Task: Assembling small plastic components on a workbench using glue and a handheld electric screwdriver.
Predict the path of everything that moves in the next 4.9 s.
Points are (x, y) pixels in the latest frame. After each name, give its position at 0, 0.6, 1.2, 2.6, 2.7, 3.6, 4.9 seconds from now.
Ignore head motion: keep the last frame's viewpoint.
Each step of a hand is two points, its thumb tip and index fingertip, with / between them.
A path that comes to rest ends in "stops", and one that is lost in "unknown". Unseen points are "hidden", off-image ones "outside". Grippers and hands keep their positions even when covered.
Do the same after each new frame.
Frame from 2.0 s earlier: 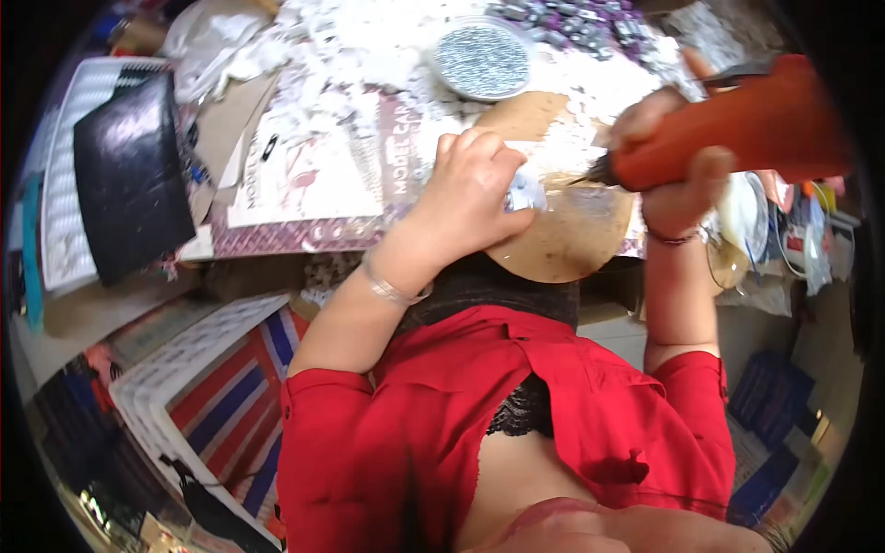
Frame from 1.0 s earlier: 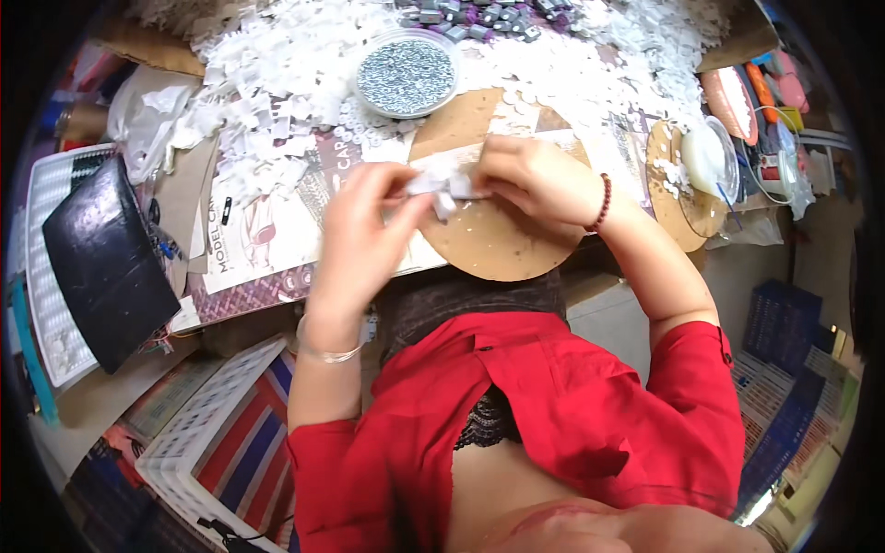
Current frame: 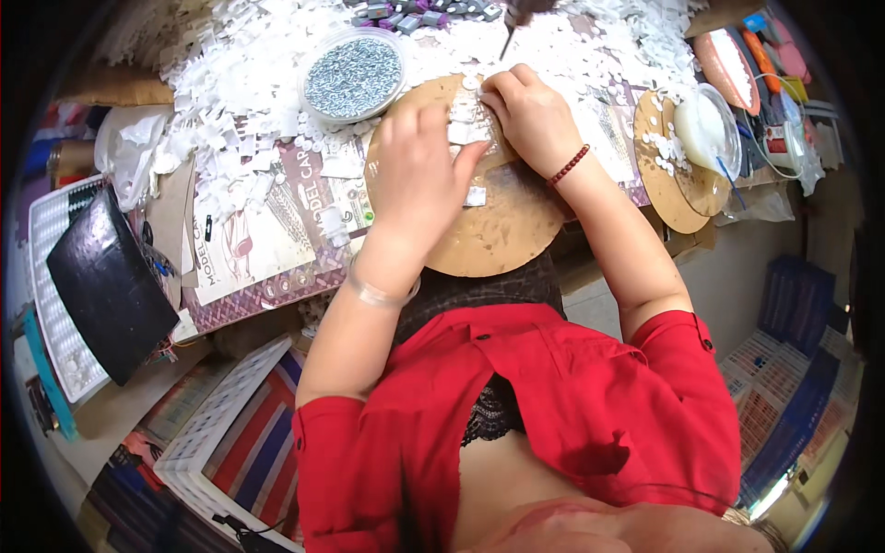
white plastic gearbox housing: (467, 134) (457, 141) (454, 143) (454, 151) stops
left hand: (464, 146)/(451, 123) (455, 155)/(450, 131) (460, 215)/(453, 187) (457, 163)/(448, 146) (457, 164)/(448, 146) (472, 204)/(460, 186) (438, 187)/(448, 162)
right hand: (488, 99)/(493, 93) (484, 125)/(490, 120) (485, 99)/(495, 99) (476, 139)/(474, 130) (475, 144)/(472, 135) (495, 181)/(493, 174) (468, 134)/(478, 133)

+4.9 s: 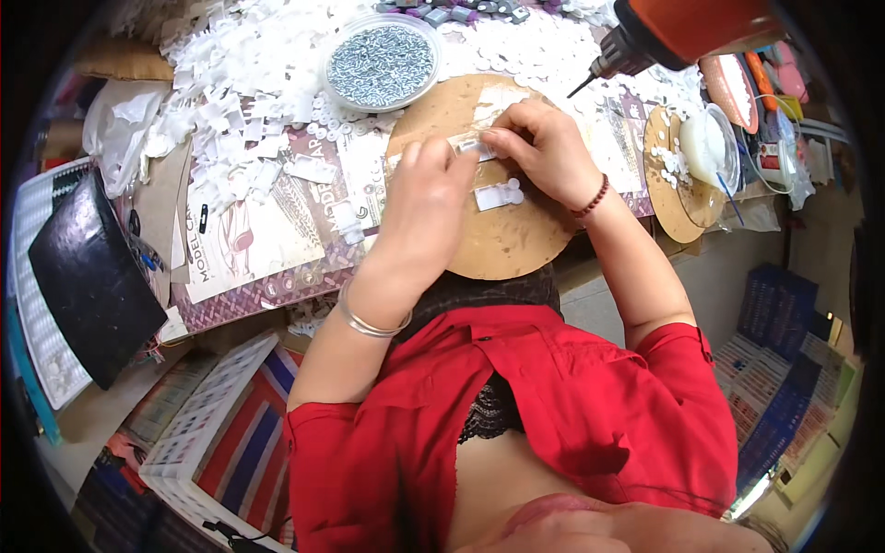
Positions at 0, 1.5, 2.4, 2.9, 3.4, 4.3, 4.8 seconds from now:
blue glue brush: (729, 196) (729, 196) (729, 196) (729, 196) (729, 196) (753, 240) (594, 165)
small silver and purple motor: hidden hidden hidden (515, 128) (479, 148) (466, 147) (476, 149)
left hand: (457, 185)/(470, 160) (471, 165)/(469, 140) (462, 164)/(480, 148) (453, 162)/(484, 147) (457, 169)/(474, 154) (450, 160)/(453, 150) (461, 162)/(467, 156)
right hand: (490, 133)/(498, 132) (509, 16)/outside (517, 19)/(510, 2) (525, 130)/(533, 112) (505, 203)/(500, 184) (753, 254)/(753, 246) (613, 175)/(608, 162)

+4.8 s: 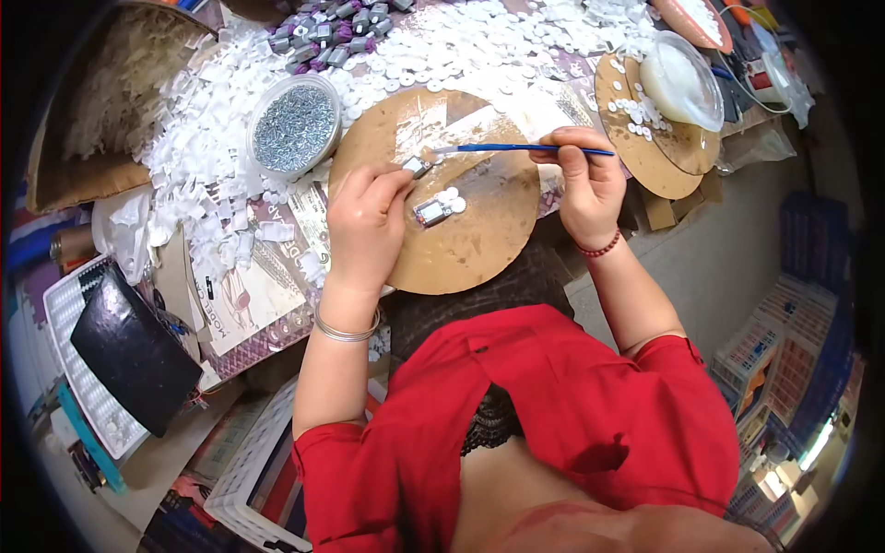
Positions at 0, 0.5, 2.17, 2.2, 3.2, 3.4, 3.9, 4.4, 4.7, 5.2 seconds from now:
blue glue brush: (523, 148) (550, 182) (711, 132) stops
white plastic gearbox housing: (418, 166) (416, 165) (407, 169) (408, 168) (419, 163) (407, 167) stops
white plastic gearbox housing: (437, 209) (441, 204) (438, 206) (438, 206) (438, 206) (438, 206) (438, 206) (438, 206) (438, 206) (458, 200)
small silver and purple motor: (413, 167) (411, 166) (405, 169) (406, 168) (417, 165) (406, 168) (394, 169) stops
white plastic gearbox cover: hidden hidden hidden hidden hidden hidden hidden (447, 105) (416, 176) (457, 196)
left hand: (404, 183)/(406, 176) (423, 227)/(425, 218) (415, 193)/(398, 161) (416, 189)/(399, 159) (421, 180)/(409, 157) (412, 177)/(402, 156) (399, 177)/(388, 156) (409, 140)/(394, 103) (392, 182)/(375, 155) (452, 220)/(447, 189)
right hand: (559, 148)/(550, 136) (605, 175)/(600, 165) (426, 175)/(422, 161) (425, 174)/(421, 160) (434, 159)/(432, 146) (420, 166)/(424, 149) (471, 102)/(457, 83) (468, 102)/(451, 89) (440, 194)/(420, 161) (479, 195)/(469, 175)

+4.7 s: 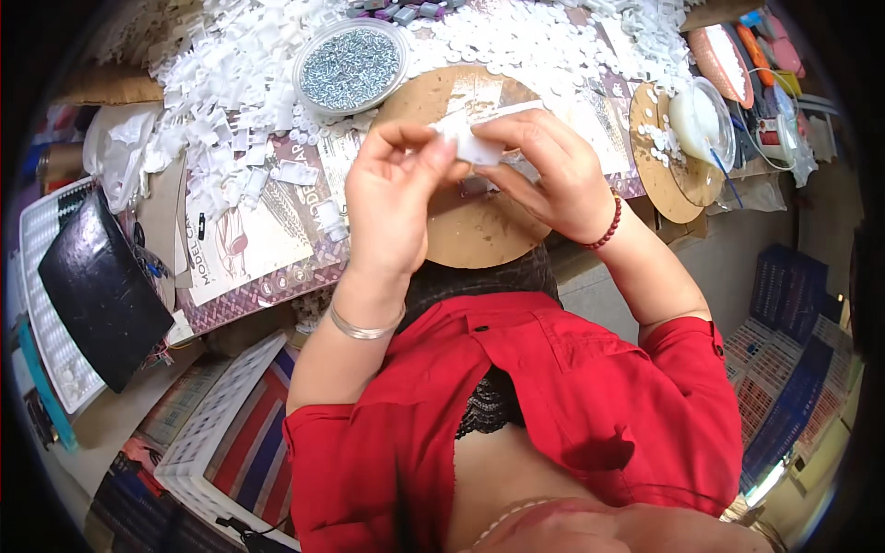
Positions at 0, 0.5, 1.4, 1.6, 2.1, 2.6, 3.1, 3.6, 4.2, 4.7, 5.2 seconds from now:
white plastic gearbox housing: (443, 136) (443, 136) (455, 132) (455, 135) (464, 154) (464, 144) (476, 181) (475, 178) (473, 152) (433, 143) (433, 143)
white plastic gearbox housing: (476, 187) (491, 183) (486, 184) (486, 184) (486, 184) (486, 184) (486, 184) (486, 184) (486, 184) (493, 195) (488, 192)
small silver and purple motor: (431, 140) (429, 141) hidden hidden (450, 157) (443, 150) (462, 192) (453, 186) (455, 158) (418, 147) (418, 147)
white plastic gearbox cover: (477, 147) (492, 179) (488, 181) (488, 181) (488, 181) hidden hidden hidden hidden (494, 194) (492, 188)
white plastic gearbox cover: (448, 130) (451, 130) (456, 129) (455, 133) (469, 150) (468, 139) (479, 176) (486, 173) (482, 148) (436, 140) (436, 140)
left hand: (449, 147)/(429, 118) (480, 201)/(484, 170) (447, 147)/(446, 122) (446, 149)/(444, 129) (463, 169)/(445, 145) (445, 153)/(453, 131) (442, 167)/(467, 155) (472, 192)/(462, 168) (470, 168)/(464, 146) (476, 203)/(481, 178) (481, 205)/(474, 181)
right hand: (487, 171)/(482, 133) (508, 183)/(503, 162) (452, 124)/(483, 121) (452, 126)/(480, 121) (477, 131)/(470, 131) (470, 172)/(462, 118) (480, 197)/(467, 151) (491, 185)/(487, 153) (498, 148)/(491, 130) (508, 209)/(503, 185) (493, 197)/(490, 168)

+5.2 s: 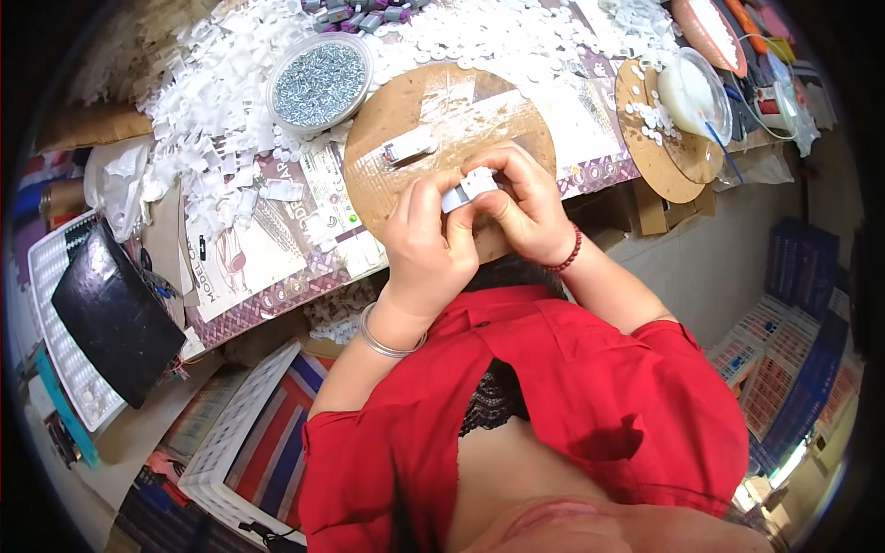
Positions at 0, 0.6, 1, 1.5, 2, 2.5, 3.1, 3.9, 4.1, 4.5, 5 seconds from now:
orange electric screwdriver: outside outside outside hidden hidden hidden (540, 50) hidden hidden hidden hidden
white plastic gearbox housing: (469, 189) (429, 182) (431, 181) (439, 181) (443, 193) (443, 193) (443, 193) (445, 193) (430, 188) (445, 190) (460, 183)
small silver and purple motor: (454, 199) (413, 197) (415, 201) (415, 201) (415, 201) (415, 201) (415, 201) (424, 198) (414, 192) hidden hidden
white plastic gearbox cover: (474, 185) (432, 177) (434, 178) (442, 178) (445, 191) (445, 191) (445, 191) (446, 190) (433, 187) (446, 188) (462, 182)
left hand: (464, 203)/(453, 180) (401, 173)/(391, 163) (308, 89)/(301, 91) (442, 200)/(426, 184) (402, 162)/(396, 142) (298, 90)/(291, 93) (308, 115)/(303, 117) (381, 197)/(381, 194) (394, 204)/(389, 201) (444, 204)/(444, 196) (445, 205)/(459, 189)
right hand: (473, 195)/(468, 166) (432, 89)/(422, 73) (336, 66)/(341, 59) (330, 68)/(336, 57) (434, 151)/(439, 144) (434, 146)/(439, 137) outside (454, 201)/(446, 165) (441, 180)/(450, 170) (449, 145)/(454, 140) unknown

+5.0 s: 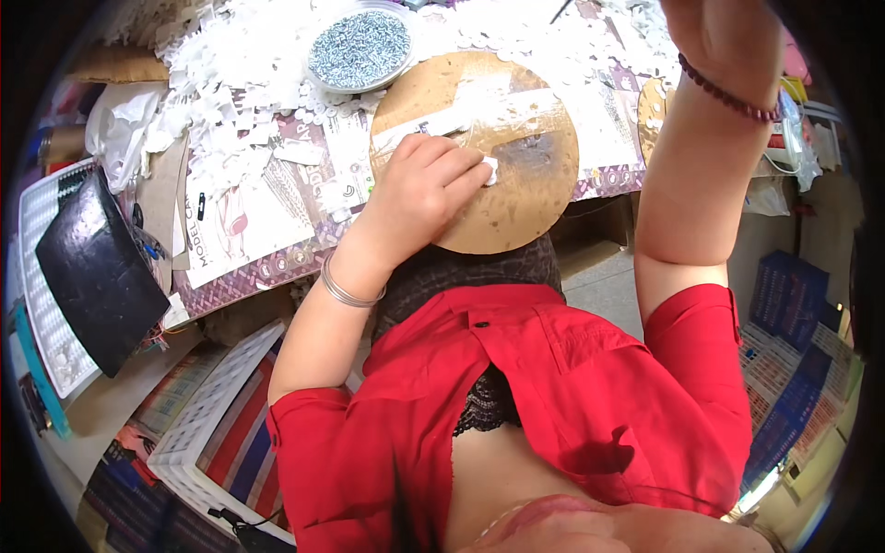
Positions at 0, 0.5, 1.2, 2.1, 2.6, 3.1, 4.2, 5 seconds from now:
orange electric screwdriver: hidden (546, 1) (620, 38) (668, 52) (612, 43) hidden outside hidden
white plastic gearbox housing: (485, 170) (484, 157) (458, 142) (448, 147) (450, 141) hidden hidden hidden
white plastic gearbox cover: (488, 169) (486, 155) (459, 141) (448, 146) (449, 139) hidden hidden hidden
white plastic gearbox housing: hidden hidden hidden hidden hidden hidden (470, 207) (483, 164)
left hand: (466, 190)/(485, 175) (479, 174)/(495, 151) (467, 158)/(446, 114) (464, 156)/(435, 113) (464, 159)/(435, 115) (336, 228)/(332, 206) (452, 143)/(451, 112) (475, 184)/(469, 162)

